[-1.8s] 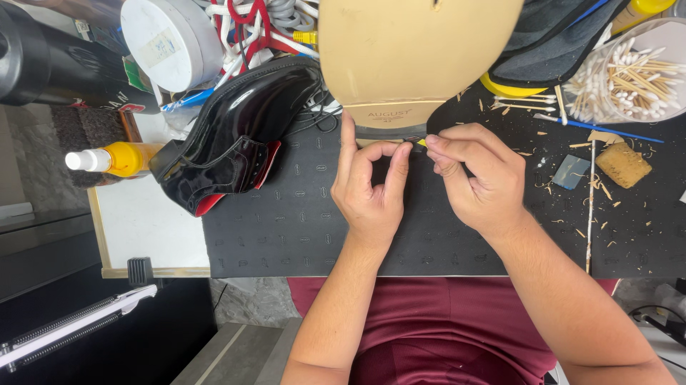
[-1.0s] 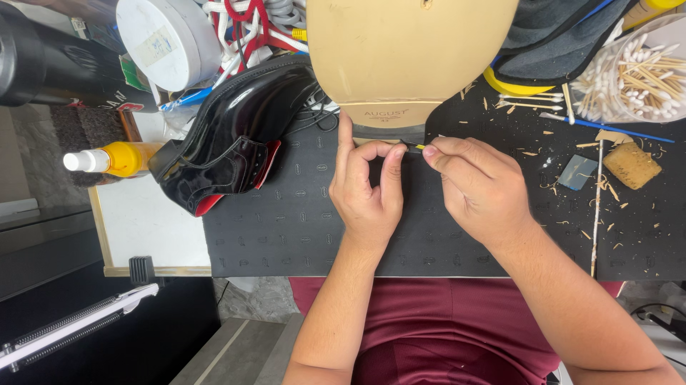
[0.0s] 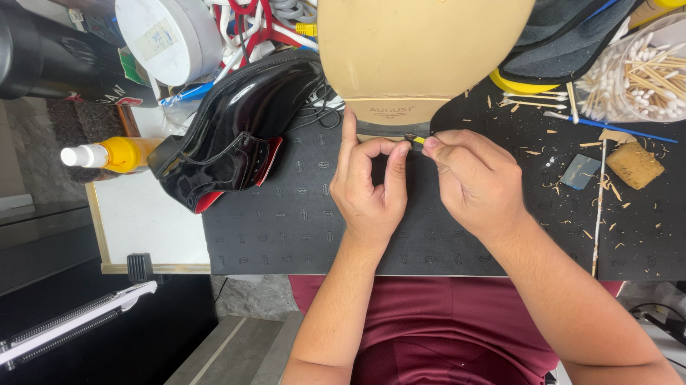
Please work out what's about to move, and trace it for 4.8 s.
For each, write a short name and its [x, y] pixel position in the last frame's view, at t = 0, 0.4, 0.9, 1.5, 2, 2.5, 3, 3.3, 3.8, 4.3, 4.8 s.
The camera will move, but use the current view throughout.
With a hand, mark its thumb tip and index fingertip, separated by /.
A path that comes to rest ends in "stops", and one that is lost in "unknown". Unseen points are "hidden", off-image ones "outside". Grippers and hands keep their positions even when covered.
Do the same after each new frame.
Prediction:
left hand: [403, 141]/[389, 148] [401, 141]/[387, 147] [400, 139]/[388, 146] [401, 141]/[388, 149] [399, 138]/[386, 147] [398, 141]/[384, 151] [394, 139]/[384, 146] stops

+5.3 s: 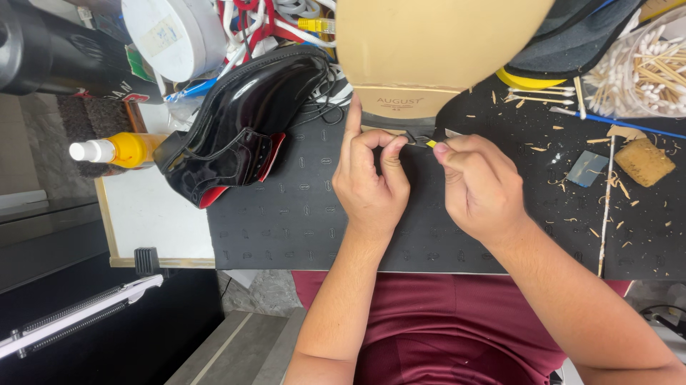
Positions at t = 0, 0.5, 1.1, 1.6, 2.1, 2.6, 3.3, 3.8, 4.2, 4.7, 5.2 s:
black dress shoe with tan sole: [422, 59] [421, 61] [416, 60] [425, 64] [427, 65] [415, 62] [367, 104] [370, 112] [368, 116] [372, 116] [422, 107]
small yellow craft knife: [433, 144] [419, 135] [425, 143] [421, 141] [421, 143] [451, 129] [477, 151] [500, 135] [500, 135] [507, 134] [555, 150]
left hand: [396, 132]/[386, 143] [396, 134]/[386, 145] [390, 133]/[381, 145] [395, 136]/[384, 146] [395, 136]/[384, 148] [389, 135]/[379, 144] [391, 192]/[378, 192] [413, 209]/[406, 178] [428, 212]/[422, 189] [421, 204]/[423, 200] [433, 211]/[406, 199]
right hand: [438, 151]/[443, 154] [426, 143]/[430, 146] [433, 151]/[439, 154] [427, 144]/[437, 149] [429, 147]/[437, 158] [450, 132]/[455, 129] [434, 193]/[469, 165] [455, 177]/[492, 156] [466, 175]/[497, 158] [467, 171]/[502, 160] [497, 168]/[525, 178]

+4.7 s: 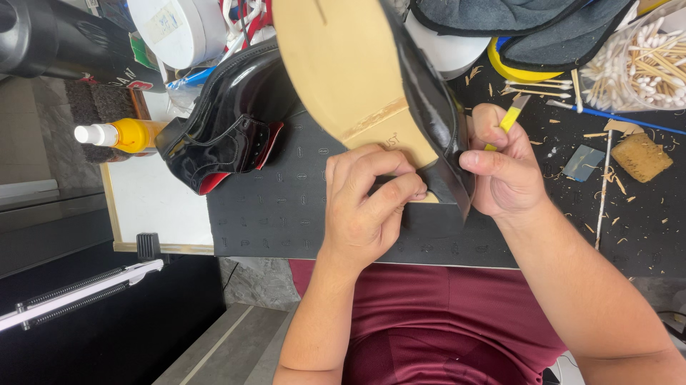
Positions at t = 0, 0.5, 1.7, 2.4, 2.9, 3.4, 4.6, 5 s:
black dress shoe with tan sole: [371, 104] [421, 96] [413, 47] [446, 47] [455, 47] [438, 44] [451, 47] [453, 46]
small yellow craft knife: [506, 123] [554, 139] [463, 131] [428, 128] [422, 128] [424, 136] [423, 132] [428, 135]
left hand: [418, 192]/[419, 188] [430, 199]/[403, 187] [404, 120]/[396, 123] [414, 125]/[404, 125] [413, 126]/[404, 124] [408, 123]/[399, 123] [411, 125]/[402, 125] [413, 126]/[403, 123]
right hand: [465, 160]/[501, 150] [495, 157]/[524, 168] [471, 134]/[469, 145] [424, 138]/[440, 130] [430, 136]/[434, 129] [421, 148]/[425, 147] [428, 141]/[431, 137] [430, 142]/[435, 138]

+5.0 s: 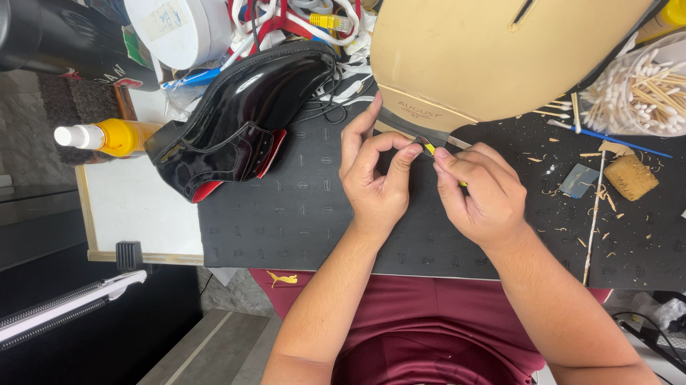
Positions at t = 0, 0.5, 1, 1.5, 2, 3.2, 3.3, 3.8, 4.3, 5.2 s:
black dress shoe with tan sole: [466, 67] [467, 67] [465, 67] [470, 72] [466, 71] [453, 69] [448, 68] [455, 72] [463, 72] [448, 70]
small yellow craft knife: [436, 154] [435, 154] [436, 159] [439, 157] [435, 150] [433, 154] [432, 155] [429, 148] [425, 145] [432, 158]
right hand: [437, 161]/[444, 159] [437, 160]/[443, 159] [433, 157]/[446, 169] [444, 164]/[450, 166] [440, 159]/[444, 157] [434, 165]/[442, 174] [436, 164]/[442, 173] [438, 158]/[437, 150] [439, 162]/[431, 151] [440, 170]/[446, 156]

